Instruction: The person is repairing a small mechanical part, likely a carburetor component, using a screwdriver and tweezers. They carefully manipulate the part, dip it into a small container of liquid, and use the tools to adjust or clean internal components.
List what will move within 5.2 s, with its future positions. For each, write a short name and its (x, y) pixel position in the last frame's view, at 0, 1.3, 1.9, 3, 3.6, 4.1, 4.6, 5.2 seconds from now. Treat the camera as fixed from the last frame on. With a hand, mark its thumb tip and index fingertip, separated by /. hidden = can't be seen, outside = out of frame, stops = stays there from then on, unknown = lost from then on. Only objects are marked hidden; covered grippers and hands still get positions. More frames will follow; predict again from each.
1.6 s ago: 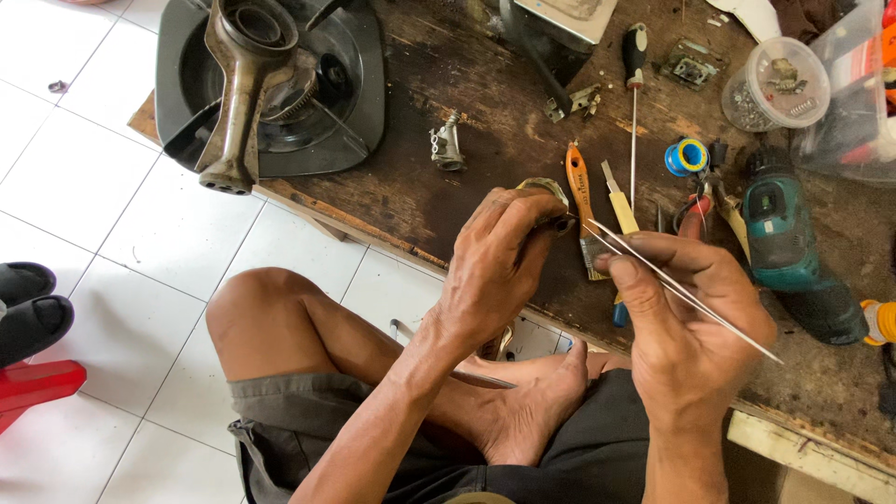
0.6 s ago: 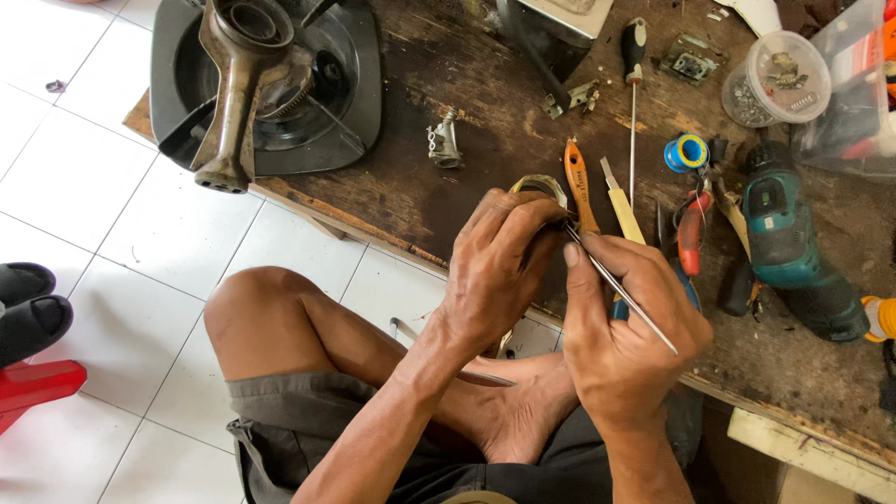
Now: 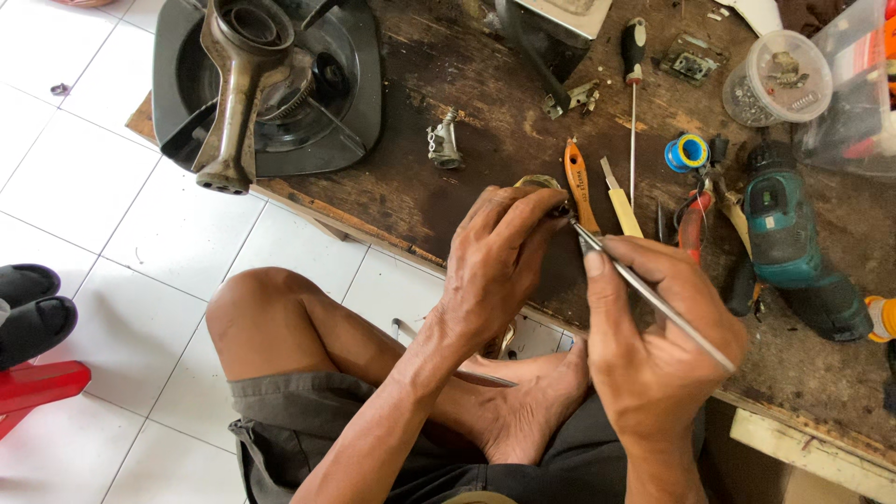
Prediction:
metal tweezers: (651, 297) (716, 245) (718, 248) (716, 257) (717, 261) (709, 255) (700, 254) (682, 261)
small brass valve core: (560, 210) (569, 223) (564, 222) (577, 235) (579, 237) (581, 239) (581, 243) hidden
left hand: (560, 215)/(561, 193) (571, 235)/(586, 205) (566, 231)/(576, 206) (580, 245)/(595, 222) (576, 245)/(595, 222) (579, 246)/(602, 223) (577, 247)/(603, 228) (569, 265)/(594, 239)
right hand: (603, 254)/(601, 250) (675, 222)/(676, 215) (676, 230)/(675, 231) (664, 243)/(663, 244) (674, 248)/(674, 250) (671, 241)/(664, 245) (648, 241)/(646, 246) (620, 247)/(627, 245)

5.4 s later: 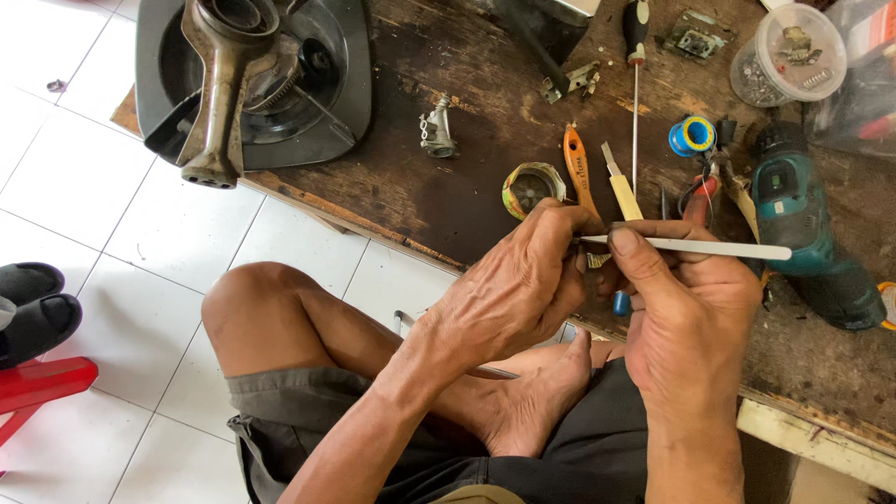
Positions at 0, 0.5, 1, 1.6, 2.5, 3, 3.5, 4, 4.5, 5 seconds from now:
metal tweezers: (685, 245) (705, 249) (729, 245) (719, 249) (677, 275) (682, 264) (671, 269) (661, 277) (632, 291) (628, 292)
small brass valve core: hidden hidden (557, 227) (545, 224) (537, 226) (542, 230) (543, 232) (551, 231) (552, 224) (554, 217)
left hand: (573, 270)/(592, 230) (559, 251)/(568, 236) (559, 245)/(571, 202) (546, 231)/(558, 214) (527, 223)/(544, 216) (554, 240)/(559, 210) (559, 241)/(563, 214) (557, 242)/(562, 209) (555, 236)/(562, 200) (548, 235)/(554, 206)
right hand: (619, 232)/(627, 238) (628, 237)/(630, 236) (670, 232)/(669, 230) (657, 238)/(653, 230) (601, 251)/(594, 236) (615, 245)/(602, 234) (602, 248)/(607, 231) (597, 258)/(618, 226) (580, 256)/(613, 213) (580, 256)/(604, 214)

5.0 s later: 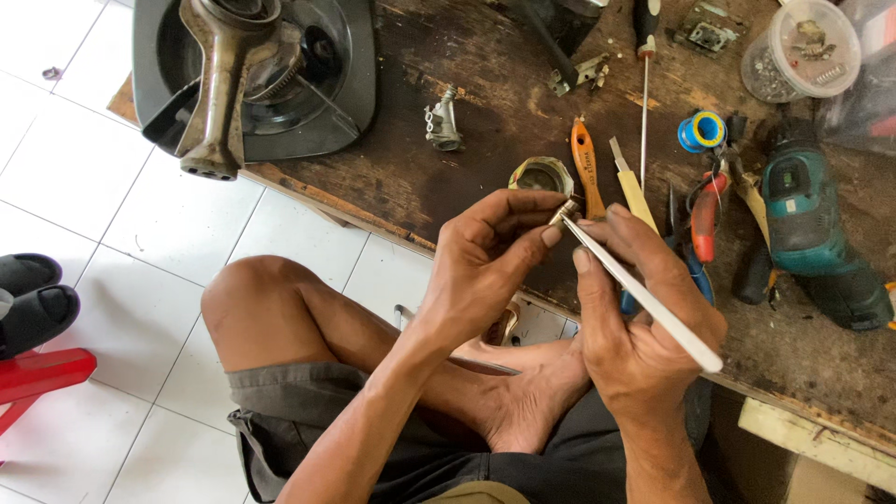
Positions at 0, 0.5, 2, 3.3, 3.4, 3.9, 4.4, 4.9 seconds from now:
metal tweezers: (640, 293) (710, 252) (625, 148) stops
small brass valve core: (563, 214) (543, 206) (503, 190) stops
thin wire: (718, 193) (718, 193) (718, 193) (619, 199) (613, 201) (588, 194) (613, 212) (638, 234)
left hand: (556, 233)/(562, 202) (541, 222)/(553, 180) (509, 197)/(503, 184) stops
right hand: (589, 254)/(616, 212) (637, 235)/(688, 192) (711, 237)/(709, 223) (719, 216)/(724, 186) (659, 216)/(657, 196) (602, 198)/(597, 197) (623, 202)/(617, 202) (650, 235)/(638, 225)

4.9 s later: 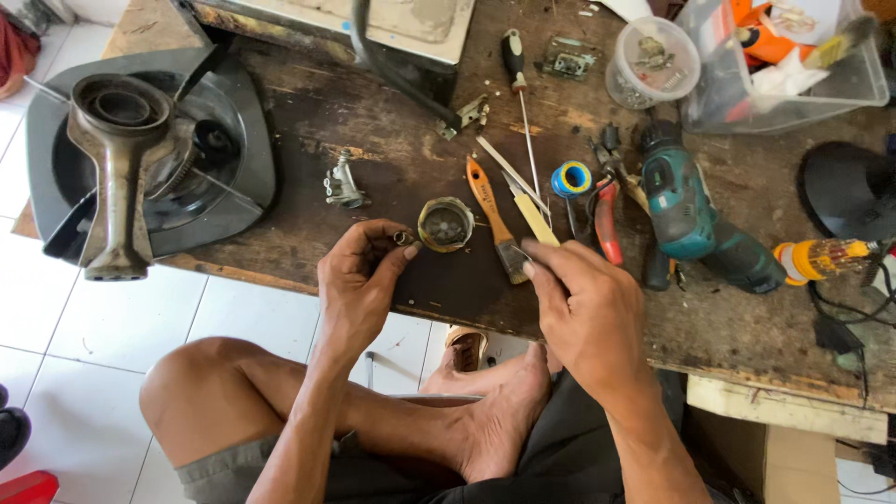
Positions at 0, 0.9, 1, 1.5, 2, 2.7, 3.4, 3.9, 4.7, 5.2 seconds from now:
small brass valve core: (403, 238) (407, 240) (405, 240) (415, 250) (414, 249) (413, 247) (424, 252) stops
thin wire: (525, 255) (518, 266) (517, 268) (513, 273) (526, 275) (476, 260) (474, 256) stops
left hand: (407, 245)/(400, 232) (411, 248)/(402, 230) (412, 249)/(402, 232) (421, 253)/(416, 239) (418, 254)/(415, 241) (420, 251)/(415, 231) (419, 254)/(424, 240) stops
right hand: (533, 255)/(521, 248) (517, 278)/(518, 279) (510, 275)/(509, 278) (497, 267)/(496, 266) (489, 262)/(491, 260) (455, 250)/(458, 252) (440, 252)/(438, 253) stops

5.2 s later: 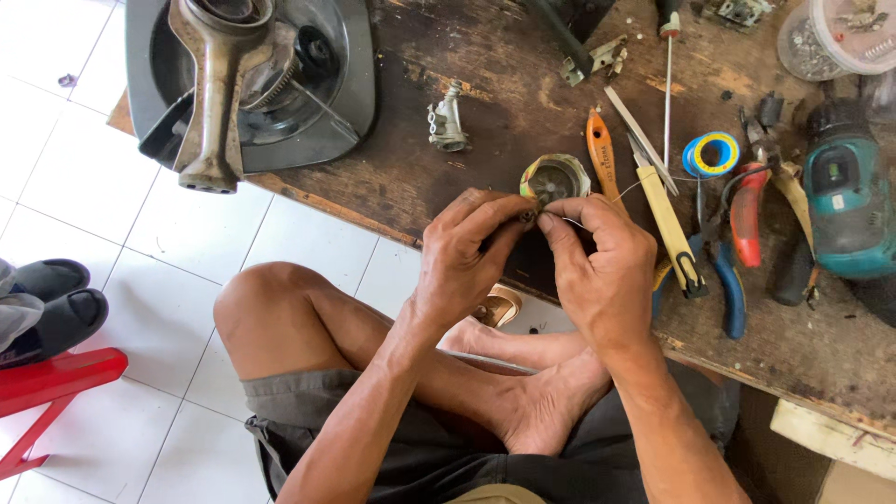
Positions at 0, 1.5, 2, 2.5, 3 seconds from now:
small brass valve core: (528, 217) (533, 218) (532, 216) (535, 214) (520, 198)
thin wire: (578, 224) (582, 233) (578, 237) (581, 230) (634, 226)
left hand: (525, 218)/(533, 205) (527, 219)/(538, 206) (527, 219)/(535, 204) (525, 218)/(537, 201) (523, 211)/(522, 178)
right hand: (544, 209)/(545, 212) (548, 215)/(545, 215) (544, 219)/(541, 222) (552, 215)/(554, 213) (613, 218)/(610, 213)

